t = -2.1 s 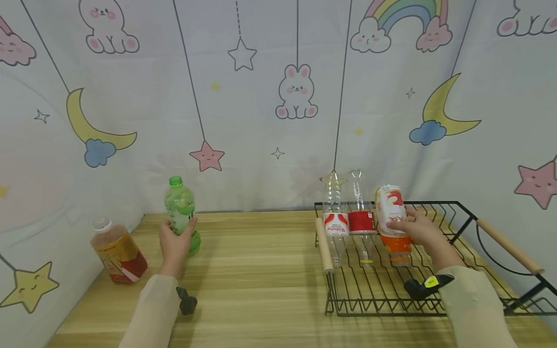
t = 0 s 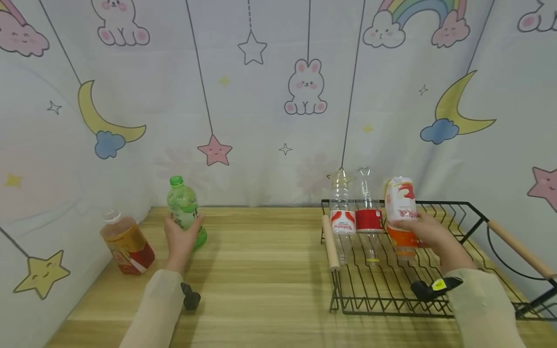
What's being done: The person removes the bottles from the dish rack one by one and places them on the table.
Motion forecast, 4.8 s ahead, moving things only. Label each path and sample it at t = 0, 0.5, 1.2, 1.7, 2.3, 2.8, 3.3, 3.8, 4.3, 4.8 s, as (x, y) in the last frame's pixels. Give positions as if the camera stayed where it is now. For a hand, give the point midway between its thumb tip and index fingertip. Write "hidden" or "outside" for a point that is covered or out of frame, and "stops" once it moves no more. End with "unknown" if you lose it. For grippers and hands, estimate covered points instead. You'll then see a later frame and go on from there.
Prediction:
orange and white labeled bottle: (402, 217) (400, 212) (394, 203) (383, 201) (369, 206) (358, 211) (350, 217) (341, 225) (328, 231) (319, 239)
left hand: (184, 212) (178, 206) (172, 197) (182, 193) (209, 196) (226, 201) (239, 208) (253, 217) (263, 224) (277, 232)
right hand: (391, 217) (389, 214) (386, 205) (378, 202) (365, 206) (356, 212) (350, 219) (341, 224) (331, 232) (321, 240)

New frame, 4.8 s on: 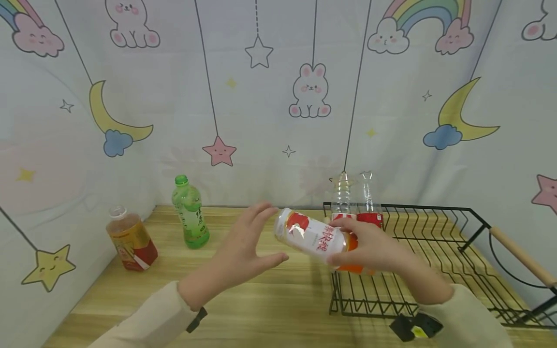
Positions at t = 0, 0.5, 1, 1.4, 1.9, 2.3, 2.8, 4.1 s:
orange and white labeled bottle: (320, 240) (314, 247) (310, 251) (309, 253) (308, 256) (306, 257) stops
left hand: (279, 232) (288, 239) (295, 247) (298, 252) stops
right hand: (322, 241) (314, 247) (308, 251) (307, 252) stops

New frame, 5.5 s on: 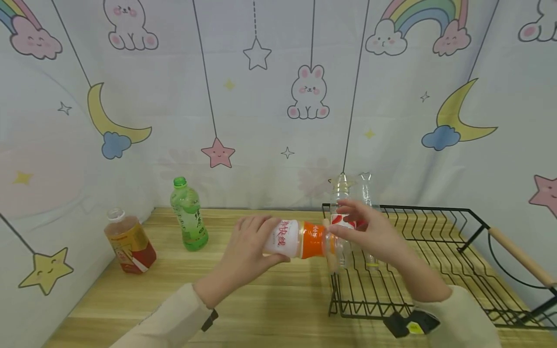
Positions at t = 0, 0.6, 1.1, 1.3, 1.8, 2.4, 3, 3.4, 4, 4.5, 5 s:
orange and white labeled bottle: (287, 238) (276, 224) (266, 213) (262, 210) (253, 206) (245, 207) (235, 209) (228, 211) (226, 215) stops
clear bottle with solid red label: (366, 193) (366, 193) (366, 193) (366, 193) (366, 193) (366, 193) (366, 193) (366, 193) (366, 193) (366, 193) (369, 223)
left hand: (280, 239) (270, 227) (262, 218) (258, 214) (251, 210) (243, 209) (234, 210) (228, 212) (224, 215) (223, 218) (224, 220)
right hand: (327, 213) (346, 197) (354, 190) (357, 188) (367, 189) unknown

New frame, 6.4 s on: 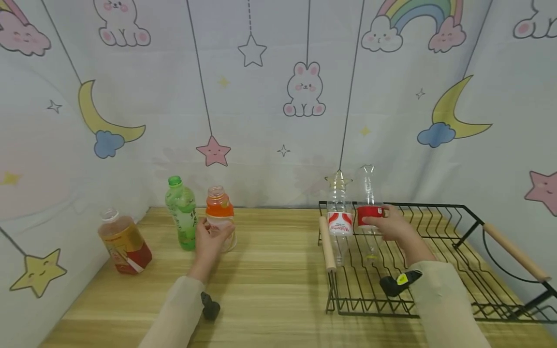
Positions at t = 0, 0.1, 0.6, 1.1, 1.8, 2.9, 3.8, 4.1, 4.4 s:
clear bottle with solid red label: (371, 216) (372, 214) (375, 210) (376, 206) (364, 209) (343, 228) (333, 248) (328, 254) (324, 258)
left hand: (217, 220) (216, 220) (211, 219) (211, 219) (219, 221) (255, 234) (268, 242) (274, 246) (280, 252)
right hand: (367, 212) (369, 210) (373, 206) (372, 200) (358, 201) (337, 223) (325, 244) (319, 249) (315, 253)

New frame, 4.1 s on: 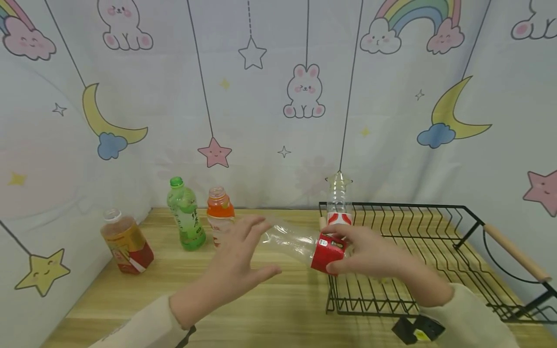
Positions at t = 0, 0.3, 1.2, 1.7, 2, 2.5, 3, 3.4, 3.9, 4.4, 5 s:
clear bottle with solid red label: (327, 253) (323, 257) (318, 266) (315, 270) (313, 271) (311, 271) (308, 269) (305, 267) (295, 262) (274, 250) (252, 235)
left hand: (273, 246) (280, 252) (292, 263) (292, 267) (292, 267) (291, 269) (288, 266) (285, 265) (275, 261) (258, 255) (242, 242)
right hand: (318, 248) (314, 253) (308, 260) (306, 263) (304, 264) (303, 265) (301, 263) (301, 257) (306, 231) (319, 206) (333, 193)

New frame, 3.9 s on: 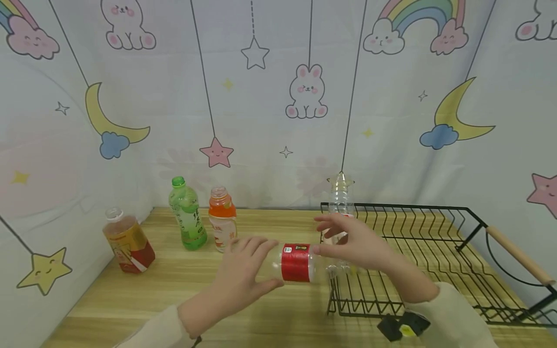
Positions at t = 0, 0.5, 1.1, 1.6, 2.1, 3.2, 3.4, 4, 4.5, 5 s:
clear bottle with solid red label: (296, 263) (275, 251) (253, 236) (232, 226) (214, 219) (168, 218) (165, 222) (162, 228) stops
left hand: (276, 261) (259, 255) (243, 242) (228, 232) (212, 226) (169, 223) (166, 226) (163, 231) (163, 233) (163, 235)
right hand: (308, 232) (321, 207) (335, 194) (344, 190) (347, 192) (346, 201) (346, 203) (344, 209) (342, 214) (341, 216)

